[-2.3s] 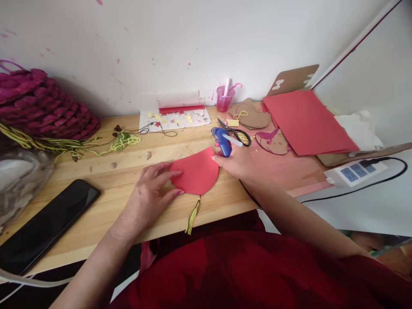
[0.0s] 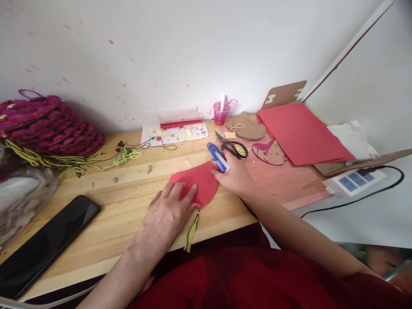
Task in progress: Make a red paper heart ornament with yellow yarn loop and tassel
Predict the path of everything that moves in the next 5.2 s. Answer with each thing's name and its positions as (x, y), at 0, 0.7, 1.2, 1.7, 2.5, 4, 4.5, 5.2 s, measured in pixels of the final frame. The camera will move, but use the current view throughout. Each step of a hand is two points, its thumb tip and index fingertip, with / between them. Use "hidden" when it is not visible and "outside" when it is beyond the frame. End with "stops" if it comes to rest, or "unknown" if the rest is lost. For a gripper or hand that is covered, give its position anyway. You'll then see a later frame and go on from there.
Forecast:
blue hot glue gun: (218, 157) (228, 147) (221, 152) (213, 159) (213, 158) (213, 158) (212, 158) (227, 148)
left hand: (194, 200)/(195, 188) (194, 201)/(200, 188) (195, 202)/(200, 187) (194, 202)/(199, 184) (186, 214)/(200, 201) (167, 192)/(168, 176) (175, 189)/(174, 176) (178, 189)/(180, 181)
right hand: (212, 170)/(214, 162) (216, 158)/(218, 152) (209, 166)/(210, 158) (203, 171)/(204, 163) (203, 173)/(205, 165) (201, 173)/(205, 166) (203, 173)/(205, 166) (216, 160)/(219, 153)

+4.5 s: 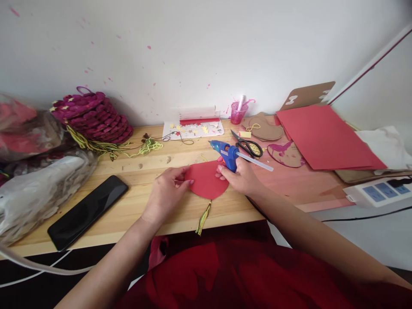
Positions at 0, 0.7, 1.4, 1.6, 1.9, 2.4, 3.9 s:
blue hot glue gun: (227, 154) (242, 145) (244, 146) (244, 145) (236, 148) (225, 156) (243, 142)
left hand: (191, 179)/(190, 167) (193, 179)/(196, 173) (194, 180)/(198, 175) (194, 180)/(198, 175) (191, 182)/(202, 175) (198, 198)/(215, 188) (206, 185)/(209, 163)
right hand: (217, 167)/(219, 161) (231, 156)/(234, 150) (233, 156)/(235, 149) (233, 156)/(235, 151) (224, 161)/(224, 155) (216, 168)/(216, 162) (226, 156)/(232, 149)

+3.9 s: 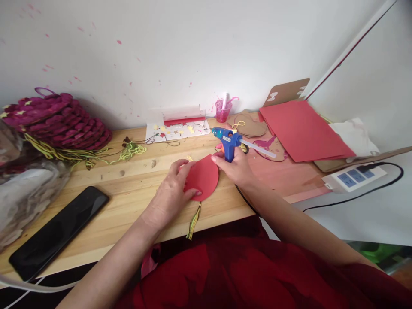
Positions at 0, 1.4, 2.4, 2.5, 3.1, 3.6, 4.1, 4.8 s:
blue hot glue gun: (228, 141) (231, 148) (217, 164) (217, 164) (217, 165) (218, 167) (221, 173) (223, 167)
rounded red paper cutout: (202, 179) (196, 197) (197, 195) (197, 195) (197, 195) (196, 194) (196, 195) (197, 181)
left hand: (195, 187)/(196, 164) (182, 190)/(190, 184) (185, 189)/(191, 184) (185, 189)/(191, 184) (185, 190)/(191, 184) (185, 189)/(191, 184) (183, 188)/(189, 183) (195, 189)/(183, 167)
right hand: (212, 156)/(218, 148) (219, 168)/(222, 186) (214, 170)/(223, 180) (214, 170)/(222, 179) (214, 172)/(224, 181) (215, 174)/(228, 183) (219, 181)/(229, 189) (220, 175)/(232, 183)

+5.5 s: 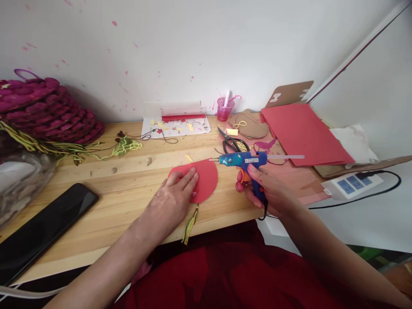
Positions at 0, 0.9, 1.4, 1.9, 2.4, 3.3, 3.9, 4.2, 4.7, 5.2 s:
blue hot glue gun: (247, 163) (237, 170) (237, 171) (237, 170) (237, 172) (235, 172) (238, 172) (237, 173) (237, 174) (241, 173)
left hand: (190, 190)/(198, 176) (193, 190)/(195, 171) (191, 188)/(198, 175) (192, 187)/(199, 181) (193, 196)/(201, 187) (188, 189)/(195, 175) (191, 188)/(196, 173) (193, 186)/(198, 175) (190, 187)/(200, 178) (193, 203)/(198, 188)
right hand: (248, 163)/(241, 179) (239, 165)/(233, 182) (238, 170)/(229, 183) (238, 169)/(230, 182) (238, 171)/(230, 184) (236, 172)/(228, 183) (240, 175)/(228, 182) (238, 173)/(228, 182) (236, 172)/(230, 183) (239, 167)/(231, 179)

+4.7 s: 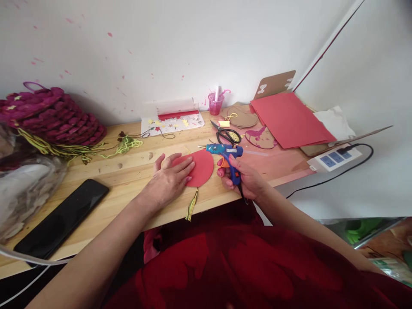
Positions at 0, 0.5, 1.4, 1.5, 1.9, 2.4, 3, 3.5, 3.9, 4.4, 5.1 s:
blue hot glue gun: (228, 155) (232, 155) (226, 176) (225, 177) (223, 177) (225, 179) (227, 181) (220, 181) (223, 182) (243, 176) (247, 167)
left hand: (189, 174)/(197, 165) (193, 186)/(196, 174) (189, 177)/(191, 182) (188, 177)/(191, 182) (188, 178)/(191, 182) (188, 179)/(191, 183) (188, 180)/(192, 182) (189, 180)/(193, 181) (188, 182)/(194, 182) (182, 191)/(198, 185) (178, 186)/(200, 174)
right hand: (227, 153)/(223, 165) (230, 150)/(224, 161) (222, 184)/(231, 195) (221, 184)/(230, 196) (218, 185)/(232, 195) (221, 188)/(237, 197) (223, 190)/(240, 198) (216, 191)/(231, 200) (220, 191)/(237, 201) (241, 182)/(241, 197) (246, 167)/(239, 180)

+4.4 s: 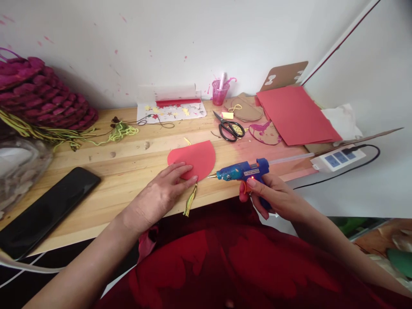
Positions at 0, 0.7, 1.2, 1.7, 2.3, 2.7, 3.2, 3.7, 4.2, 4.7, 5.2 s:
blue hot glue gun: (248, 173) (252, 163) (262, 154) (277, 148) (268, 148) (256, 149) (253, 148) stops
left hand: (181, 185)/(198, 180) (177, 180)/(201, 168) (179, 195)/(201, 176) (183, 189)/(201, 168) (185, 191)/(210, 172) (190, 188)/(199, 164) (175, 170)/(172, 164) (169, 166)/(165, 168) (161, 162)/(163, 156) (168, 167)/(167, 177) (224, 190)/(211, 205)
right hand: (245, 179)/(244, 194) (251, 163)/(241, 177) (268, 149)/(256, 161) (282, 149)/(273, 155) (275, 151)/(265, 156) (260, 147)/(249, 156) (258, 146)/(247, 157) (256, 147)/(246, 157) stops

